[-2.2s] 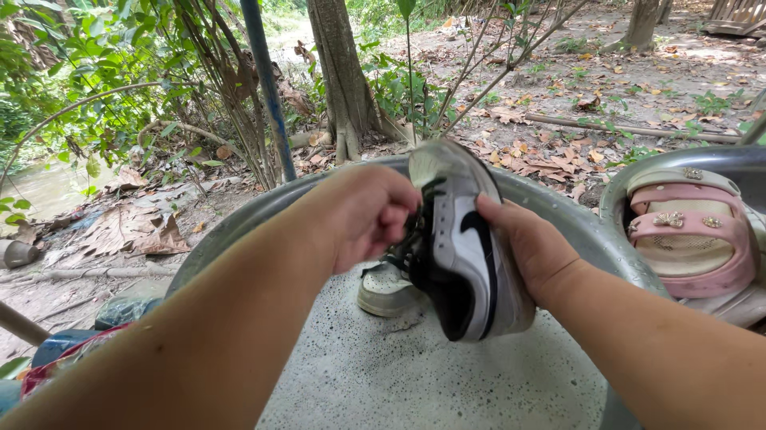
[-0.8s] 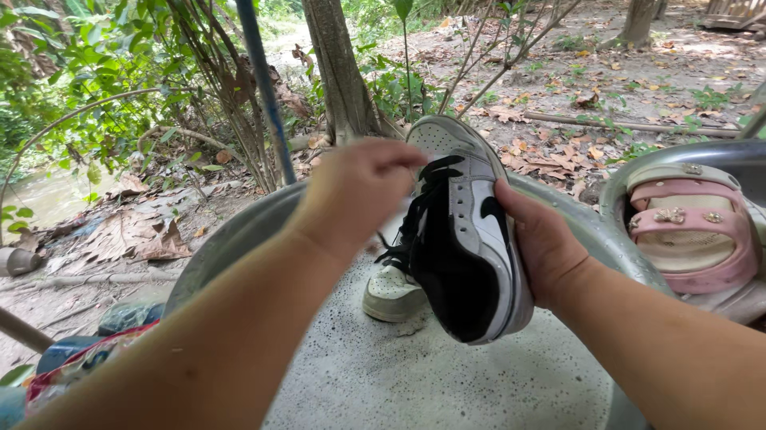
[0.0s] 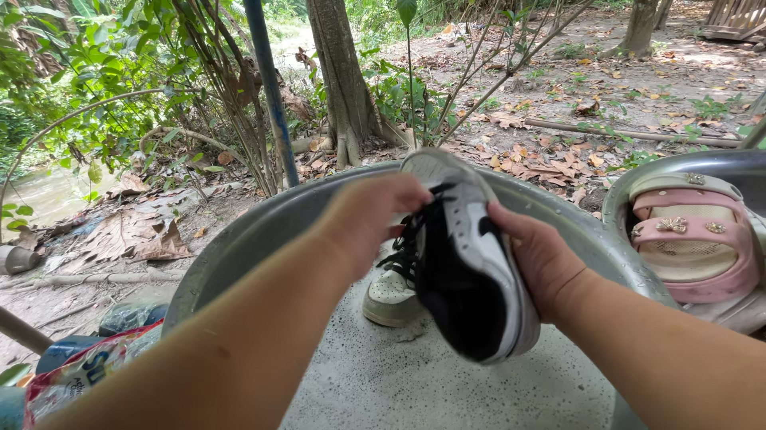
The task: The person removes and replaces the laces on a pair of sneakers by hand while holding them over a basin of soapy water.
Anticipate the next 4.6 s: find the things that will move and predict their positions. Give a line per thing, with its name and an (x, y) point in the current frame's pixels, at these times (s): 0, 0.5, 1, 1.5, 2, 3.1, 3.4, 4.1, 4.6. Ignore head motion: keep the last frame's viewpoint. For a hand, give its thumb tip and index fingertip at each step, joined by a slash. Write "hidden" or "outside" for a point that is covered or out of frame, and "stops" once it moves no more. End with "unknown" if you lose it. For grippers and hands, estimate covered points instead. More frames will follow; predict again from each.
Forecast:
black shoelace: (429, 201) (412, 195) (399, 194) (424, 202) (404, 189) (418, 215) (359, 272) (440, 185) (428, 204)
left hand: (417, 196)/(421, 200) (364, 188)/(371, 190) (333, 167)/(336, 189) (374, 201)/(379, 182) (352, 188)/(358, 195) (398, 203)/(392, 209) (328, 208)/(320, 209) (427, 198)/(420, 202) (429, 212)/(428, 212)
right hand: (489, 202)/(452, 226) (482, 207)/(454, 232) (477, 212)/(449, 233) (478, 207)/(451, 226) (498, 203)/(469, 222) (472, 220)/(450, 231) (488, 207)/(464, 232) (484, 202)/(450, 221) (475, 207)/(444, 233)

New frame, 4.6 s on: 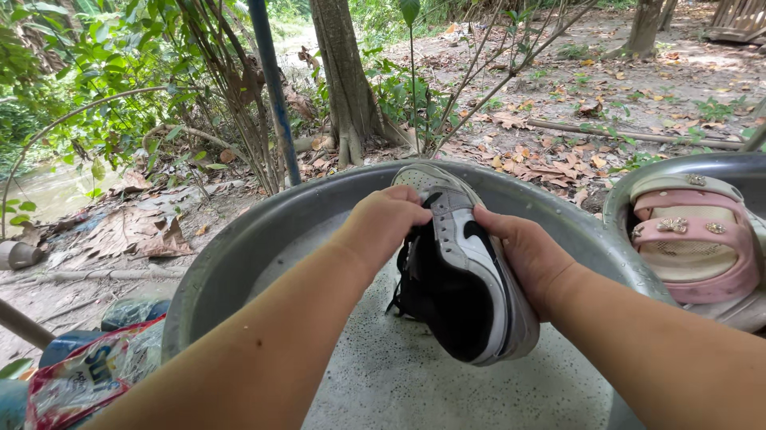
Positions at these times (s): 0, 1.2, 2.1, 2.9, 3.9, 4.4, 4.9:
white and black sneaker: (464, 263) (478, 251) (488, 241) (499, 229) (477, 250) (476, 265) (477, 256)
black shoelace: (426, 205) (377, 215) (361, 209) (358, 187) (453, 187) (405, 209) (358, 196)
left hand: (427, 214)/(426, 214) (333, 203)/(347, 206) (288, 197)/(271, 208) (276, 216)/(265, 232) (444, 213)/(443, 205) (406, 185)/(408, 192) (326, 166)/(328, 182)
right hand: (473, 208)/(442, 234) (483, 212)/(464, 217) (499, 199)/(488, 199) (523, 192)/(501, 215) (493, 196)/(456, 221) (482, 217)/(460, 227) (486, 214)/(467, 219)

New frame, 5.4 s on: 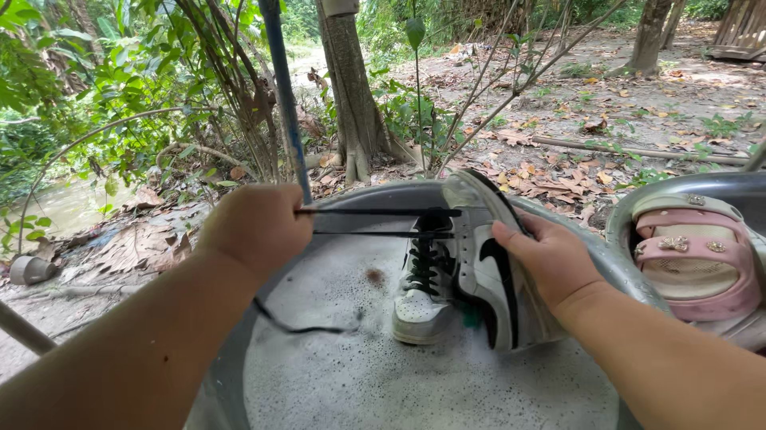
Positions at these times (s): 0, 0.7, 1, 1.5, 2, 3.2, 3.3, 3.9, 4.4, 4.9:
white and black sneaker: (498, 263) (503, 256) (470, 271) (483, 281) (514, 250) (494, 254) (491, 263) (515, 250) (534, 317) (560, 279)
white and black sneaker: (424, 282) (424, 282) (424, 282) (424, 282) (424, 282) (424, 282) (424, 282) (424, 282) (425, 257) (404, 265)
black shoelace: (353, 213) (348, 226) (382, 263) (407, 306) (269, 130) (426, 238) (406, 238) (243, 343) stops
left hand: (295, 205)/(291, 216) (279, 242)/(270, 247) (382, 264)/(384, 232) (426, 227)/(423, 224) (163, 112)/(175, 111) (433, 190)/(436, 190) (407, 181)/(408, 190) (347, 240)/(345, 238) (403, 286)/(393, 257) (407, 244)/(400, 249)
right hand: (501, 226)/(492, 224) (517, 221)/(512, 223) (486, 224)/(460, 240) (478, 238)/(461, 244) (542, 208)/(513, 227) (518, 204)/(485, 215) (498, 215)/(481, 221) (545, 198)/(502, 226) (534, 231)/(552, 231) (432, 236)/(433, 257)

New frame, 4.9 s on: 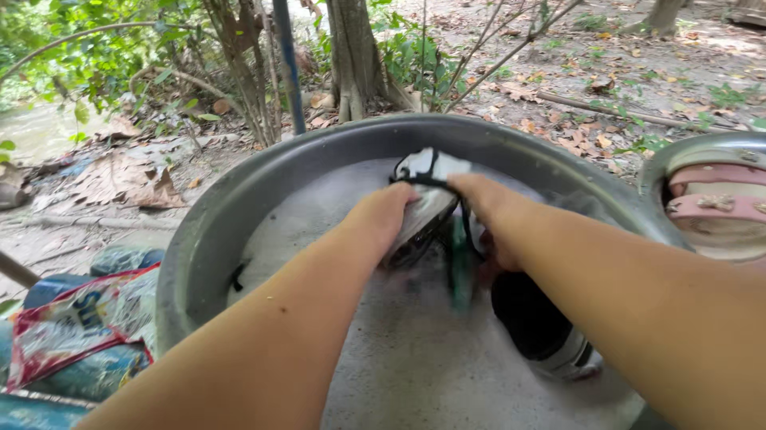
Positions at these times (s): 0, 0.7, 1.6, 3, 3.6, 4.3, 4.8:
white and black sneaker: (424, 205) (467, 213) (468, 249) (456, 309) stops
black shoelace: (433, 189) (456, 183) (424, 218) (454, 224) (445, 216) (444, 236) (452, 239)
left hand: (417, 193)/(406, 200) (424, 161)/(425, 165) (384, 174)/(387, 183) (390, 165)/(394, 182) (425, 171)/(425, 187) (439, 173)/(433, 185) (432, 187)/(426, 194)
right hand: (445, 186)/(441, 210) (496, 158)/(444, 172) (477, 191)/(444, 220) (456, 171)/(453, 177) (518, 145)/(532, 168) (450, 179)/(436, 184) (452, 186)/(450, 189)

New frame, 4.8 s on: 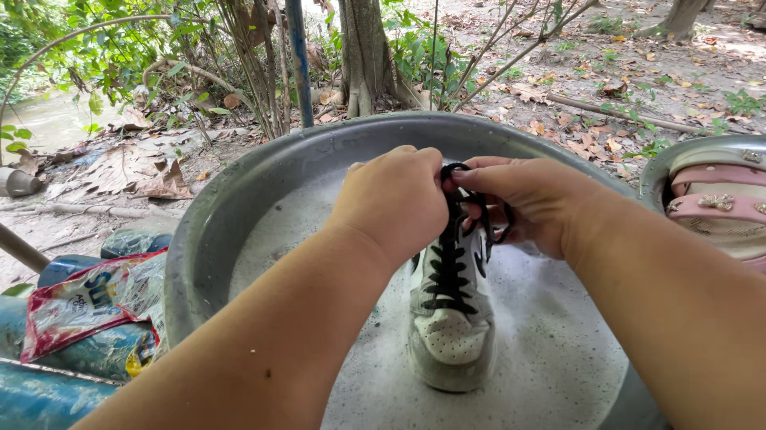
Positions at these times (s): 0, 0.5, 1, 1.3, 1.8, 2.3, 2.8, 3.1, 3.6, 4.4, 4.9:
black shoelace: (455, 227) (462, 238) (463, 237) (460, 244) (454, 246) (447, 237) (440, 241) (433, 233) (441, 240) (446, 229) (448, 228)
left hand: (435, 176)/(429, 184) (431, 186)/(427, 179) (441, 197)/(428, 186) (436, 199)/(437, 186) (424, 184)/(423, 183) (419, 176)/(432, 179) (421, 180)/(425, 185) (420, 170)/(430, 177) (423, 179)/(423, 188) (438, 177)/(436, 184) (423, 174)/(427, 174)
right hand: (456, 176)/(455, 179) (445, 183)/(445, 192) (454, 171)/(452, 183) (449, 185)/(447, 189) (449, 191)/(456, 198) (451, 183)/(452, 184) (449, 182)/(451, 185) (448, 182)/(447, 183) (449, 178)/(459, 176) (457, 171)/(461, 173) (466, 166)/(473, 170)

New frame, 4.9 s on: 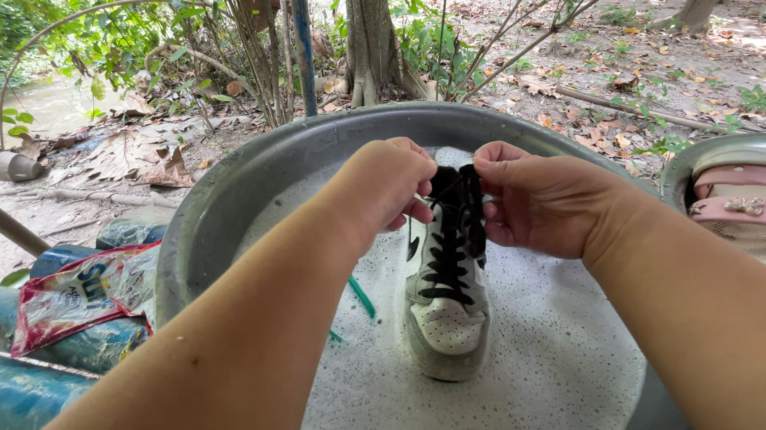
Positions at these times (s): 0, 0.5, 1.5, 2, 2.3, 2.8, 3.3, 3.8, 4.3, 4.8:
black shoelace: (457, 227) (449, 250) (426, 220) (438, 216) (435, 237) (442, 224) (448, 228) (443, 233) (435, 225) (436, 223)
left hand: (433, 171)/(437, 171) (451, 199)/(447, 199) (396, 157)/(402, 154) (407, 165)/(420, 167) (464, 173)/(452, 179) (435, 163)/(427, 178) (454, 174)/(454, 188) (439, 179)/(447, 182) (420, 166)/(424, 170) (427, 165)/(436, 169)
right hand: (479, 164)/(486, 168) (460, 180)/(467, 183) (496, 144)/(499, 153) (474, 165)/(480, 165) (462, 172)/(475, 173) (464, 175)/(471, 175) (461, 170)/(462, 179) (457, 171)/(462, 173) (458, 181)/(462, 191) (459, 171)/(466, 170)

